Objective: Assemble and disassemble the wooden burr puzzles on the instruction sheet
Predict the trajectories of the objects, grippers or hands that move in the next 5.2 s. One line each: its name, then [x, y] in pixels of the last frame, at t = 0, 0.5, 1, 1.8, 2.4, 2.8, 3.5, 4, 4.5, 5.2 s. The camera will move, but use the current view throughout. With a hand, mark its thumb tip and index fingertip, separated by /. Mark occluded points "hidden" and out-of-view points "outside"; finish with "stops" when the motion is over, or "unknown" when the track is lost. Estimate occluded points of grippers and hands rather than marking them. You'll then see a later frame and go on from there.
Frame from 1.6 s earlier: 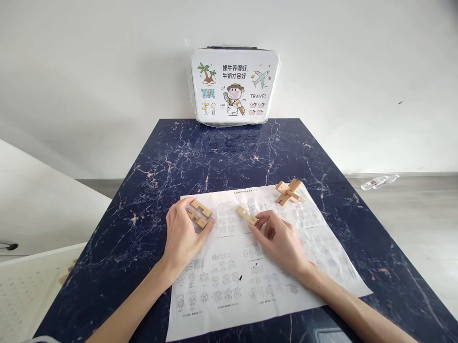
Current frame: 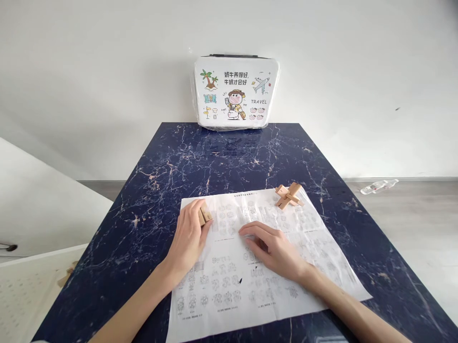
brown slotted wooden slat: [288, 196] [288, 196] [287, 196] [262, 214] [233, 262] [235, 258] [227, 237] [228, 235] [230, 234] [226, 246]
brown slotted wooden slat: [288, 196] [288, 196] [287, 196] [262, 214] [233, 254] [234, 257] [229, 248] [230, 246] [230, 244] [236, 245]
brown slotted wooden slat: [288, 196] [288, 196] [287, 196] [263, 214] [236, 253] [228, 255] [230, 244] [232, 242] [232, 239] [232, 254]
pale notched wooden block: [205, 212] [196, 210] [193, 205] stops
pale notched wooden block: [201, 217] [194, 214] [186, 210] stops
pale notched wooden block: [214, 225] [198, 223] [182, 220] stops
left hand: [210, 220]/[208, 201] [206, 215]/[201, 197] [224, 241]/[233, 243] [225, 240]/[234, 234] [246, 289]/[243, 229] [245, 291]/[243, 232] [238, 272]/[233, 224] [241, 269]/[236, 224] [242, 268]/[235, 217] [243, 284]/[236, 222]
right hand: [249, 241]/[241, 239] [252, 233]/[246, 236] [295, 194]/[285, 211] [261, 228]/[268, 251] [245, 256]/[254, 273] [244, 247]/[255, 259] [245, 251]/[242, 240] [247, 249]/[242, 242] [247, 247]/[240, 236] [249, 247]/[244, 246]

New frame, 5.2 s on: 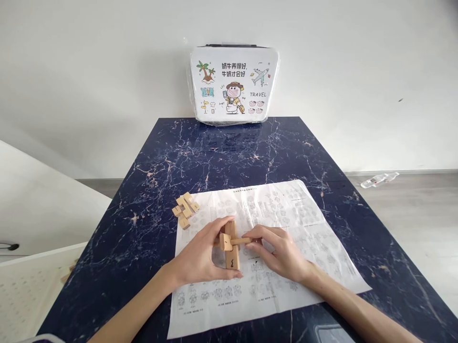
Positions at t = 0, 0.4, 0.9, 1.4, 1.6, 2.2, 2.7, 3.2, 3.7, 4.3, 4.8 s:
brown slotted wooden slat: [225, 242] [227, 241] [229, 241] [231, 249] [233, 248] [258, 206] [246, 215] stops
brown slotted wooden slat: [235, 241] [237, 242] [239, 240] [242, 248] [240, 246] [222, 226] [226, 229] [234, 241] [239, 239] [238, 239] [241, 234]
brown slotted wooden slat: [232, 250] [234, 253] [234, 253] [237, 260] [236, 258] [224, 234] [227, 238] [232, 250] [232, 257] stops
left hand: [243, 279]/[235, 218] [242, 283]/[239, 228] [244, 280]/[237, 223] [248, 293]/[244, 230] [246, 288]/[242, 227] [235, 257]/[223, 210] [237, 262]/[227, 212] [244, 282]/[238, 226] [242, 292]/[240, 232] [241, 292]/[239, 233] [243, 296]/[240, 236]
right hand: [249, 243]/[244, 242] [246, 244]/[251, 248] [247, 242]/[248, 240] [241, 254]/[238, 242] [243, 251]/[238, 240] [260, 220]/[259, 212] [254, 223]/[255, 213] [248, 245]/[243, 242] [248, 242]/[249, 245] [248, 241]/[252, 245] [249, 236]/[252, 241]

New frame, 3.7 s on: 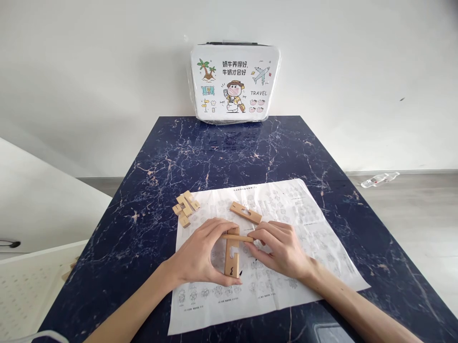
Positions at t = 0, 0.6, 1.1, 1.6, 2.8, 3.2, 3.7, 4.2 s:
brown slotted wooden slat: [245, 212] [245, 212] [245, 212] [245, 212] [245, 212] [244, 215] [236, 222] [224, 239]
brown slotted wooden slat: [239, 237] [238, 237] [241, 232] [241, 219] [255, 204] [252, 205] [243, 214] [232, 234]
brown slotted wooden slat: [232, 254] [232, 255] [232, 257] [233, 242] [226, 239] [222, 232] [225, 229] [217, 246]
left hand: [242, 290]/[240, 230] [241, 289]/[238, 232] [242, 293]/[240, 234] [237, 256]/[243, 234] [233, 240]/[233, 245] [227, 231]/[209, 253] [232, 237]/[224, 236] [240, 252]/[242, 227]
right hand: [247, 240]/[249, 243] [248, 239]/[252, 243] [249, 234]/[252, 239] [254, 227]/[255, 230] [264, 211]/[265, 214] [262, 212]/[259, 207] [252, 224]/[248, 217] [246, 237]/[239, 236]

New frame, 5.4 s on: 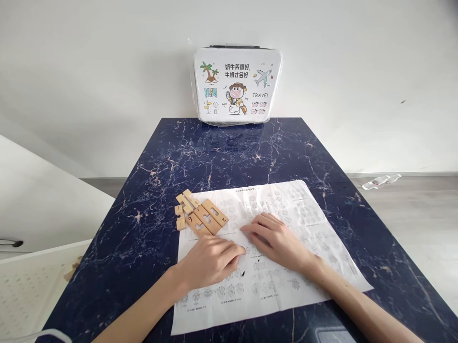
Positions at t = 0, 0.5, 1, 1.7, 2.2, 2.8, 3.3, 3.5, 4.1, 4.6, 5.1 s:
pale notched wooden block: [180, 217] [180, 217] [180, 217] [180, 217] [180, 217] [180, 213] [180, 210] [180, 209] [176, 204] stops
left hand: [237, 253]/[242, 257] [238, 253]/[243, 258] [238, 254]/[242, 257] [237, 253]/[242, 257] [235, 248]/[241, 253] [198, 205]/[197, 199] [199, 205]/[192, 193] [198, 204]/[191, 193] [193, 201]/[183, 190] [190, 201]/[191, 194] [191, 201]/[188, 197]

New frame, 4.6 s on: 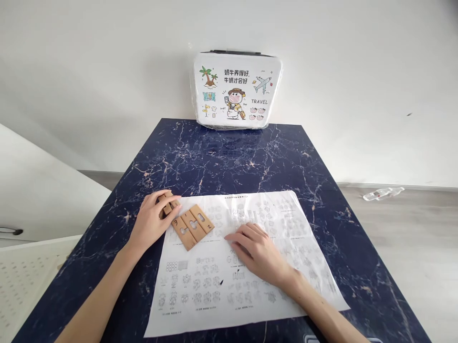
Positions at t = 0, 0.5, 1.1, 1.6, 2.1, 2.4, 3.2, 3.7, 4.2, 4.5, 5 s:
pale notched wooden block: [173, 203] [173, 204] [172, 206] [169, 205] [158, 200] [213, 239] [233, 257] [233, 251] stops
pale notched wooden block: [167, 208] [168, 208] [167, 209] [166, 207] [155, 203] [210, 232] [230, 244] [222, 253] [218, 246] [223, 238] [232, 253]
pale notched wooden block: [162, 213] [162, 212] [162, 213] [162, 211] [150, 208] [172, 217] [242, 243] [241, 234] [248, 237] [275, 225] [268, 225]
left hand: [178, 206]/[180, 199] [179, 207]/[177, 202] [177, 207]/[174, 203] [176, 205]/[172, 202] [169, 199]/[165, 197] [224, 236]/[221, 222] [242, 263]/[241, 235] [223, 270]/[233, 246] [221, 251]/[230, 237] [215, 236]/[221, 224] [229, 250]/[228, 236]
right hand: [235, 242]/[226, 243] [234, 240]/[226, 242] [234, 242]/[226, 243] [235, 242]/[226, 244] [234, 243]/[226, 244] [241, 233]/[233, 232] [245, 237]/[237, 228] [243, 247]/[238, 225] [248, 251]/[244, 224] [293, 216]/[265, 232] [271, 219]/[260, 232]

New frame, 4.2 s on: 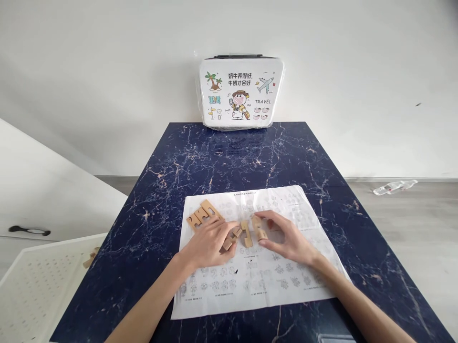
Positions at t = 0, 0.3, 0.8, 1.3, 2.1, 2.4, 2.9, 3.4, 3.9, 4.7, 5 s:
pale notched wooden block: [232, 237] [236, 229] [246, 241] [241, 232] [238, 230] [240, 231] [244, 238] [244, 239] [246, 241] [249, 250] [245, 245]
pale notched wooden block: [259, 229] [285, 215] [278, 216] [271, 220] [259, 231] [258, 230] [248, 235] [244, 239] [244, 238] [245, 242] [247, 245]
left hand: [235, 242]/[242, 229] [229, 227]/[234, 217] [243, 238]/[241, 227] [242, 231]/[245, 224] [240, 226]/[245, 213] [242, 230]/[247, 211] [249, 255]/[251, 218] [251, 252]/[254, 220] [255, 256]/[256, 223] [253, 249]/[261, 234] [258, 264]/[257, 228]
right hand: [259, 241]/[255, 216] [301, 206]/[275, 223] [280, 210]/[270, 223] [273, 214]/[262, 228] [266, 231]/[256, 226] [265, 234]/[257, 228] [260, 233]/[251, 228] [257, 240]/[251, 233] [256, 238]/[251, 235] [256, 238]/[258, 242] [258, 234]/[256, 241]

